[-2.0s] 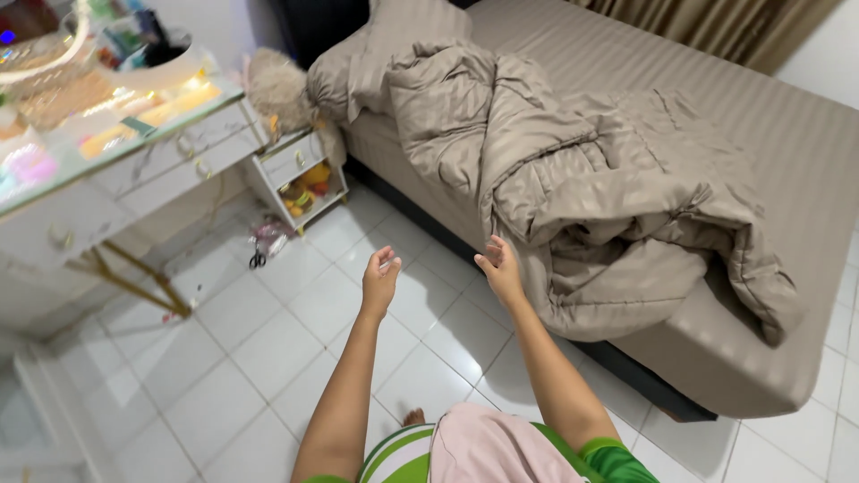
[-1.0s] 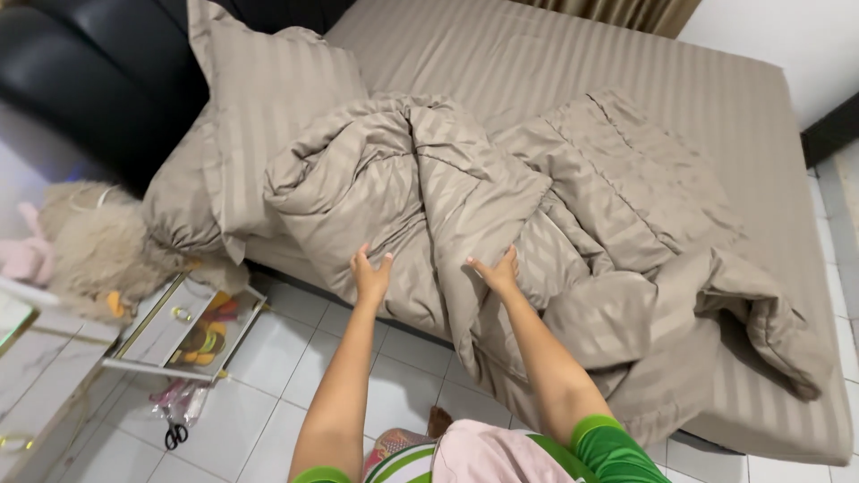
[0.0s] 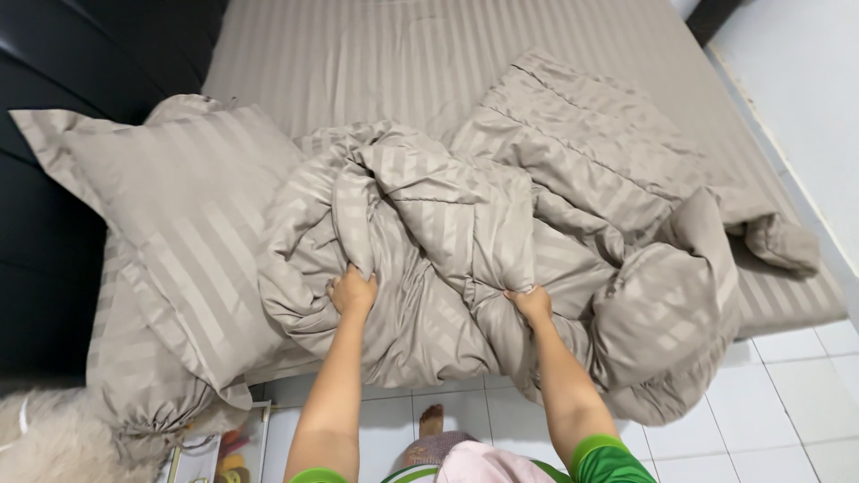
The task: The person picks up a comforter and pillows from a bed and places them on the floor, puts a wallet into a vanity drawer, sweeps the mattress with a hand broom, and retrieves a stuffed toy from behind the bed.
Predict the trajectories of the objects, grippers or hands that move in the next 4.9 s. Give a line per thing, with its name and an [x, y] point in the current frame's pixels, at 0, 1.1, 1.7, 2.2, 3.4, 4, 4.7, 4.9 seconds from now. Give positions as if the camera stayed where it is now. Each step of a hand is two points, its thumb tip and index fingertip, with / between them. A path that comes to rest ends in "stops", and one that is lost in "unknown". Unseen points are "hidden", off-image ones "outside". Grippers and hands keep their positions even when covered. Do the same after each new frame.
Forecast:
taupe quilted comforter: [523, 241] [547, 252] [564, 251] [565, 244] [598, 281] [673, 352] outside outside
left hand: [375, 276]/[355, 268] [579, 382]/[563, 373] [462, 246]/[436, 225] [459, 254]/[447, 257] [618, 379]/[624, 343] outside/[791, 467] outside outside
right hand: [506, 293]/[523, 295] [656, 416]/[655, 429] [520, 314]/[555, 267] [554, 300]/[597, 281] [688, 425]/[691, 416] outside outside outside

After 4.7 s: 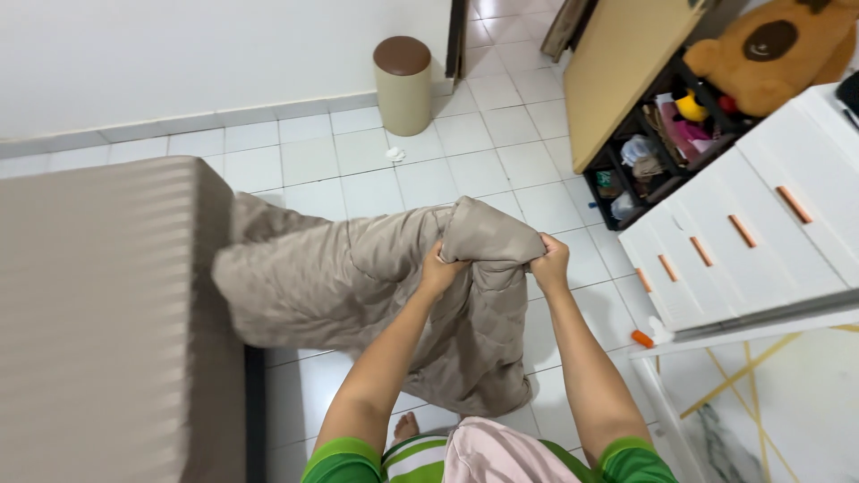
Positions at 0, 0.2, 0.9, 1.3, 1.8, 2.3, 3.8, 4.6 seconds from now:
taupe quilted comforter: [403, 288] [452, 295] [462, 301] stops
left hand: [470, 260]/[457, 240] [486, 252]/[473, 235] [477, 235]/[438, 217] [439, 257]/[402, 248] [274, 405]/[225, 421] outside outside outside
right hand: [531, 247]/[523, 241] [543, 237]/[536, 233] [536, 220]/[543, 203] [488, 235]/[495, 213] [325, 339]/[317, 306] outside outside outside

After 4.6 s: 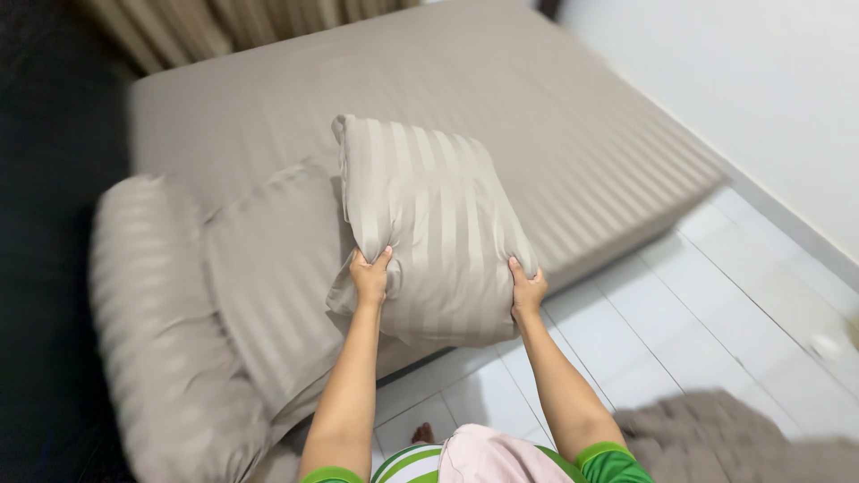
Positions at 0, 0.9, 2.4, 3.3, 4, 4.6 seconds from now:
taupe striped pillow: [432, 231] outside outside stops
taupe striped pillow: [275, 282] [275, 282] [275, 282] [317, 271] [387, 275] [534, 267]
left hand: [389, 249]/[378, 240] [761, 364]/[752, 349] [447, 269]/[416, 242] [308, 341]/[267, 364] [353, 309]/[342, 329] [475, 247]/[456, 248]
right hand: [513, 259]/[520, 257] outside [529, 266]/[545, 246] [393, 278]/[416, 269] [462, 236]/[460, 233] [633, 276]/[628, 280]

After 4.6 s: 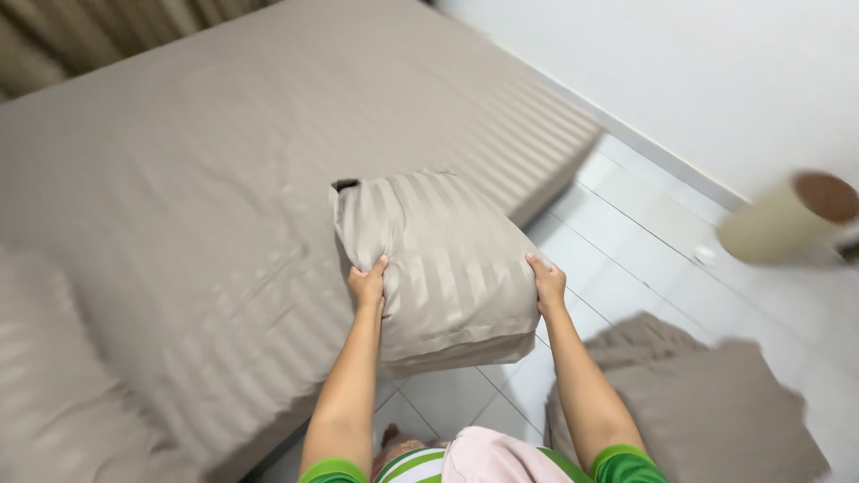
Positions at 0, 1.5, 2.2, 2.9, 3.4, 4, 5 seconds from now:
taupe striped pillow: [440, 268] [741, 429] stops
taupe striped bolster: [60, 382] [60, 382] [60, 382] [60, 382] [93, 383] [88, 375] [233, 296]
left hand: [385, 259]/[368, 263] [666, 349]/[646, 298] [465, 266]/[429, 240] [171, 353]/[118, 371] [112, 433]/[56, 479] [126, 387]/[93, 424] [234, 304]/[224, 310]
right hand: [532, 255]/[531, 258] [780, 449]/[811, 469] [552, 276]/[570, 261] [285, 303]/[289, 273] [190, 349]/[190, 323] [141, 344]/[171, 339] [272, 252]/[263, 261]

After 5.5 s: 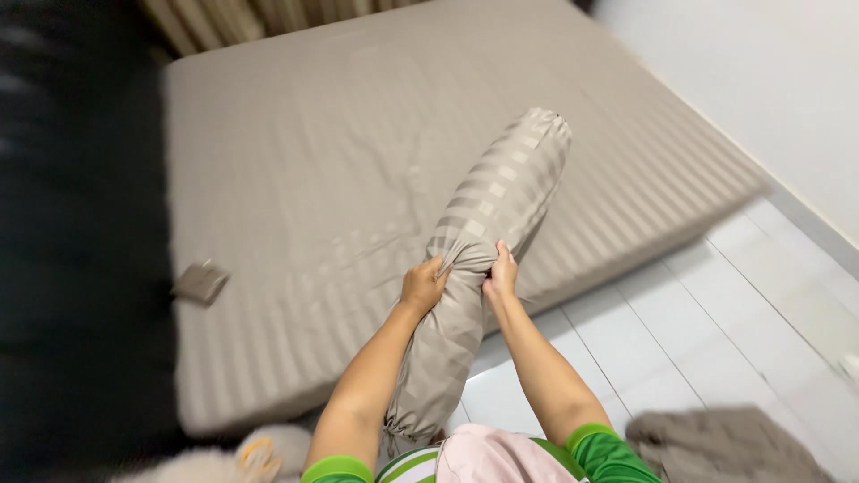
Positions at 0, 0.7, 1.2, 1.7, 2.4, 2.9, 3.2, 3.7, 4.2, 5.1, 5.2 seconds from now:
taupe striped bolster: [472, 262] [702, 349] [684, 415] [655, 396] [655, 396] hidden hidden hidden hidden hidden hidden
brown quilted wallet: [200, 283] [200, 283] [200, 283] [200, 283] [200, 283] [200, 283] [200, 283] [200, 283] [212, 267] [170, 319] [164, 345]
left hand: [451, 267]/[438, 272] [650, 329]/[624, 327] [653, 373]/[653, 328] [621, 324]/[608, 278] [407, 271]/[370, 253] [272, 322]/[224, 328] [240, 315]/[195, 327] [233, 290]/[193, 298] [227, 292]/[191, 303] [177, 341]/[168, 341] [170, 366]/[158, 367]
right hand: [502, 241]/[494, 238] [708, 334]/[696, 326] [752, 395]/[736, 399] [695, 318]/[694, 312] [477, 237]/[483, 222] [326, 257]/[332, 237] [272, 255]/[279, 238] [232, 257]/[248, 241] [221, 267]/[247, 253] [203, 307]/[189, 312] [194, 331]/[176, 336]

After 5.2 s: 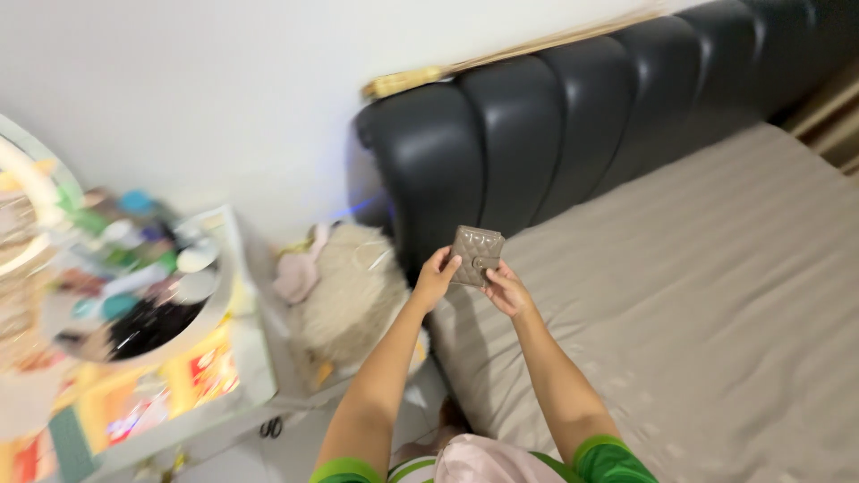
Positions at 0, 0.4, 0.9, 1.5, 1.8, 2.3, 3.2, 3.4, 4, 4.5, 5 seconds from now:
brown quilted wallet: [475, 256] [359, 312] [165, 438] outside outside outside outside outside outside outside outside
left hand: [459, 258]/[456, 248] [350, 319]/[340, 303] outside outside outside outside outside outside outside outside outside
right hand: [488, 270]/[481, 255] [369, 308]/[367, 290] [176, 426]/[171, 411] outside outside [76, 471]/[79, 454] outside/[25, 472] outside/[39, 470] outside/[88, 465] outside/[73, 482] outside/[62, 480]

